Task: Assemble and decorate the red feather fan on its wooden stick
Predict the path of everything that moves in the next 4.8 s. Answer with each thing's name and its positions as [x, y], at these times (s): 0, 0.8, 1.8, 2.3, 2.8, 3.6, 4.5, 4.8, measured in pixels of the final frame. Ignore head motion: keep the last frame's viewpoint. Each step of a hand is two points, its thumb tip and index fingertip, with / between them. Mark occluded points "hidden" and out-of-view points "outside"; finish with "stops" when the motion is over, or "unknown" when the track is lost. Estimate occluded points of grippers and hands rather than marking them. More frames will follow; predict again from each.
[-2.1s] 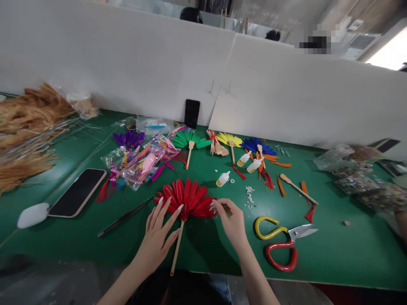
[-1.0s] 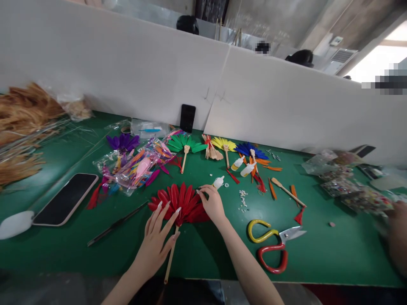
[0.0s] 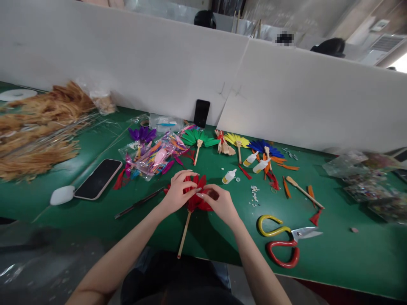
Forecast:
single red feather: [205, 191] [214, 195] [209, 197] [208, 197] [208, 196] [219, 195] [212, 197] [214, 194]
left hand: [198, 188]/[198, 191] [182, 229]/[191, 219] [187, 245]/[198, 233] stops
right hand: [201, 194]/[202, 190] [203, 197]/[202, 202] [199, 199]/[195, 202] [198, 201]/[194, 201] [203, 196]/[199, 195] [210, 196]/[210, 197] [204, 199]/[202, 199] [207, 195]/[205, 195]

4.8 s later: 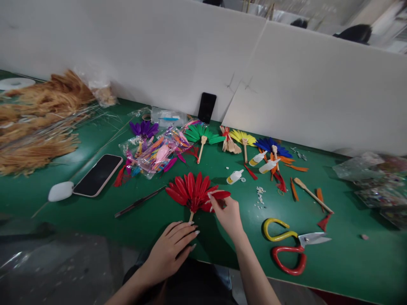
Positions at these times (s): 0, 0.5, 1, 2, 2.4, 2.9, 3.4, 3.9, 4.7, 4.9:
single red feather: [219, 196] [233, 194] [232, 194] [216, 186] [214, 186] [212, 187] stops
left hand: [189, 246]/[200, 234] [183, 236]/[193, 226] [182, 221]/[191, 210] [190, 217]/[198, 200] [189, 213]/[195, 195] [191, 216]/[199, 200] [187, 215]/[195, 198] [198, 224]/[208, 207] [194, 223]/[203, 205] unknown
right hand: [211, 196]/[209, 196] [227, 192]/[222, 198] [231, 192]/[228, 200] [214, 180]/[217, 188] [213, 180]/[217, 187] [210, 180]/[216, 186] [215, 178]/[221, 183] [223, 181]/[220, 182] [218, 179]/[217, 182] [219, 179]/[219, 185]

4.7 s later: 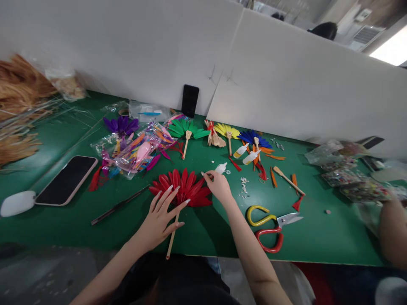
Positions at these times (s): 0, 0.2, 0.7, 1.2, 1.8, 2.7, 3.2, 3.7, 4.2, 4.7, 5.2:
right hand: [203, 174]/[203, 177] [204, 174]/[205, 180] [206, 177]/[201, 180] [211, 179]/[206, 178] [208, 183]/[206, 182] [209, 180]/[205, 181] [205, 176]/[202, 178] [199, 176]/[199, 184] [202, 172]/[207, 182] [199, 176]/[203, 186] [198, 177]/[201, 183]

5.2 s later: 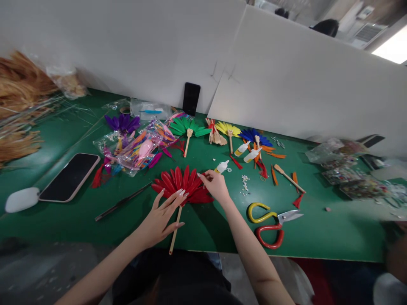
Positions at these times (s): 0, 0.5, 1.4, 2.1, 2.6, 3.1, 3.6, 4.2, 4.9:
left hand: [182, 221]/[186, 196] [181, 224]/[185, 199] [182, 230]/[185, 202] [182, 229]/[185, 201] stops
right hand: [200, 174]/[202, 180] [200, 173]/[202, 173] [207, 183]/[202, 173] [208, 180]/[204, 172] [207, 180]/[200, 172] [208, 179]/[201, 169] [209, 179]/[203, 169] [215, 183]/[210, 173] [223, 180]/[220, 172]

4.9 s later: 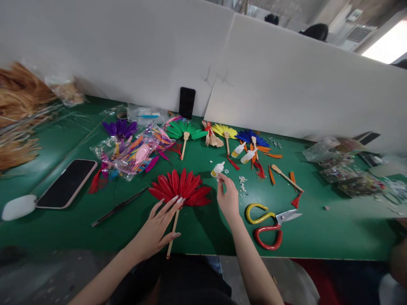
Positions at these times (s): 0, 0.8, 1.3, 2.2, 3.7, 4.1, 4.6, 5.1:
right hand: [220, 182]/[216, 174] [230, 177]/[231, 175] [210, 183]/[206, 180] [202, 182]/[200, 182] [204, 182]/[200, 182] [206, 182]/[202, 183] [203, 183]/[199, 181] [206, 182]/[201, 182]

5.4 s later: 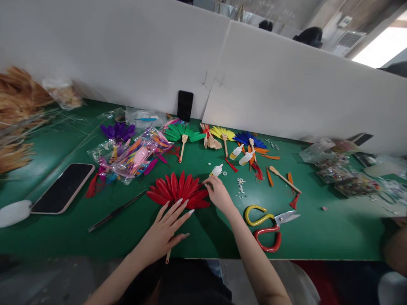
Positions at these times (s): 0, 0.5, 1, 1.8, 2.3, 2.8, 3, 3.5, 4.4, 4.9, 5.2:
left hand: [184, 231]/[193, 213] [173, 220]/[180, 203] [153, 216]/[156, 202] [170, 215]/[177, 201] [173, 217]/[180, 200] unknown
right hand: [208, 185]/[203, 185] [226, 190]/[219, 188] [226, 201]/[220, 199] [215, 196]/[209, 196] [217, 192]/[213, 192] [210, 188]/[205, 181] [207, 190]/[204, 182] [207, 192]/[203, 184] [205, 190]/[202, 182] stops

